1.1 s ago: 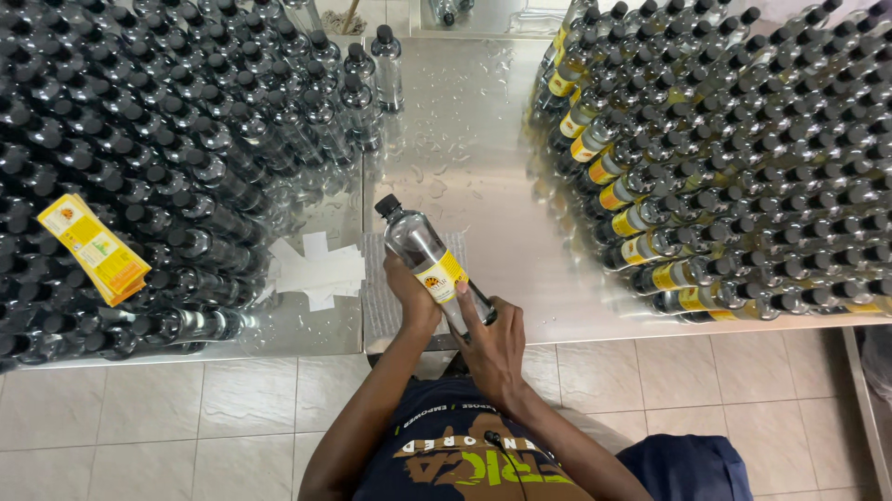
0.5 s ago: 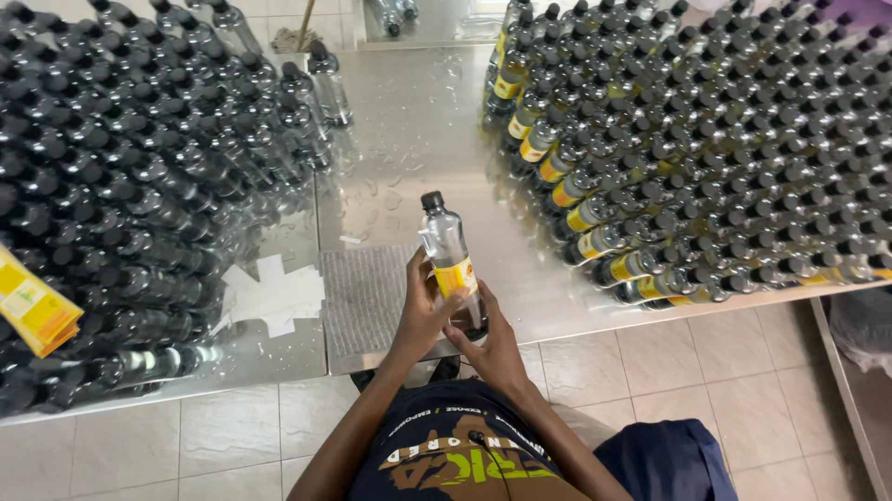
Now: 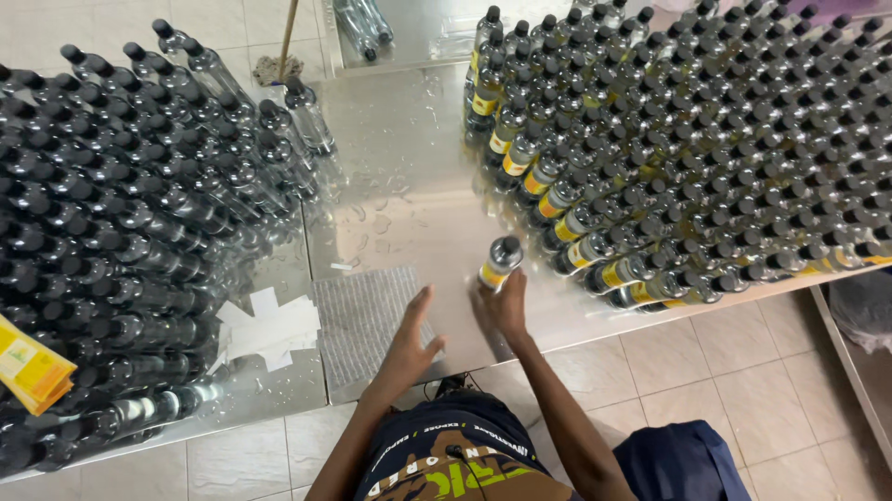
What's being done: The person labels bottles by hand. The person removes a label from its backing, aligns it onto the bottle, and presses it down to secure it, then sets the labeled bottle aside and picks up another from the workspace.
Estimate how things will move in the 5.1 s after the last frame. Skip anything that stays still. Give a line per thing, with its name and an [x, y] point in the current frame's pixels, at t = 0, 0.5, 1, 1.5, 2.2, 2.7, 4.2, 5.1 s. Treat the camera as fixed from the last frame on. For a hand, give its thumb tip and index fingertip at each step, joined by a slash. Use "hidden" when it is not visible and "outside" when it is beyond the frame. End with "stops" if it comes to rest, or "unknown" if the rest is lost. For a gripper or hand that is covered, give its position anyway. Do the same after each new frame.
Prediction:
clear bottle with yellow label: [499, 264] [520, 187] stops
clear bottle with black cap: [290, 167] [290, 167] [290, 167] [296, 161] [379, 319] [343, 330] [353, 318] [353, 318]
yellow label with white backing: [25, 362] [25, 362] [25, 362] [25, 362] [10, 355] [192, 319] [393, 313] [373, 320]
left hand: [446, 332]/[432, 286] [318, 376]/[297, 346] [85, 427]/[47, 414] [64, 397]/[40, 379] outside [165, 352]/[147, 352] [389, 315]/[392, 306] [343, 305]/[339, 290]
right hand: [479, 284]/[504, 265] [495, 208]/[536, 192] [422, 219]/[446, 205] [288, 178]/[307, 156] [367, 325]/[393, 314] [344, 324]/[351, 295] [383, 322]/[386, 306] [432, 333]/[426, 331]

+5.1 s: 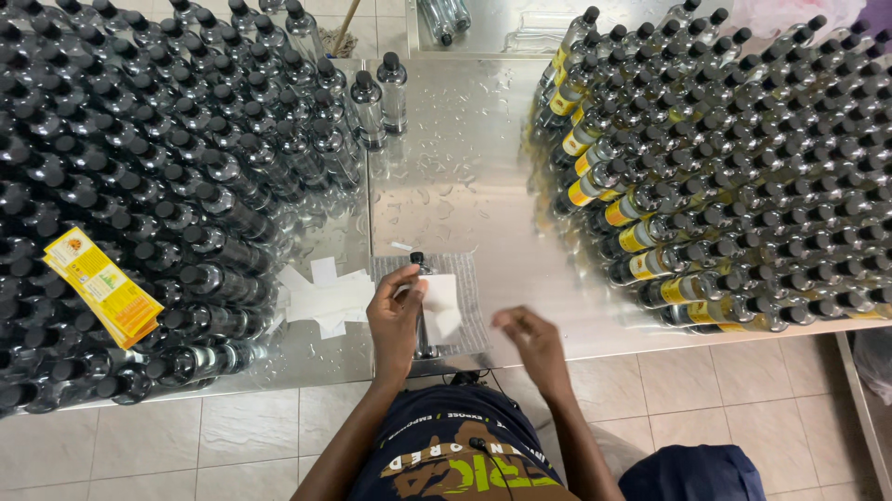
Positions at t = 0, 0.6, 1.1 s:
yellow label with white backing: [440, 302] [462, 296] [471, 309]
left hand: [421, 283]/[415, 268] [422, 298]/[432, 310] [477, 309]/[474, 284]
right hand: [501, 323]/[494, 320] [500, 285]/[491, 285] [477, 299]/[474, 295]

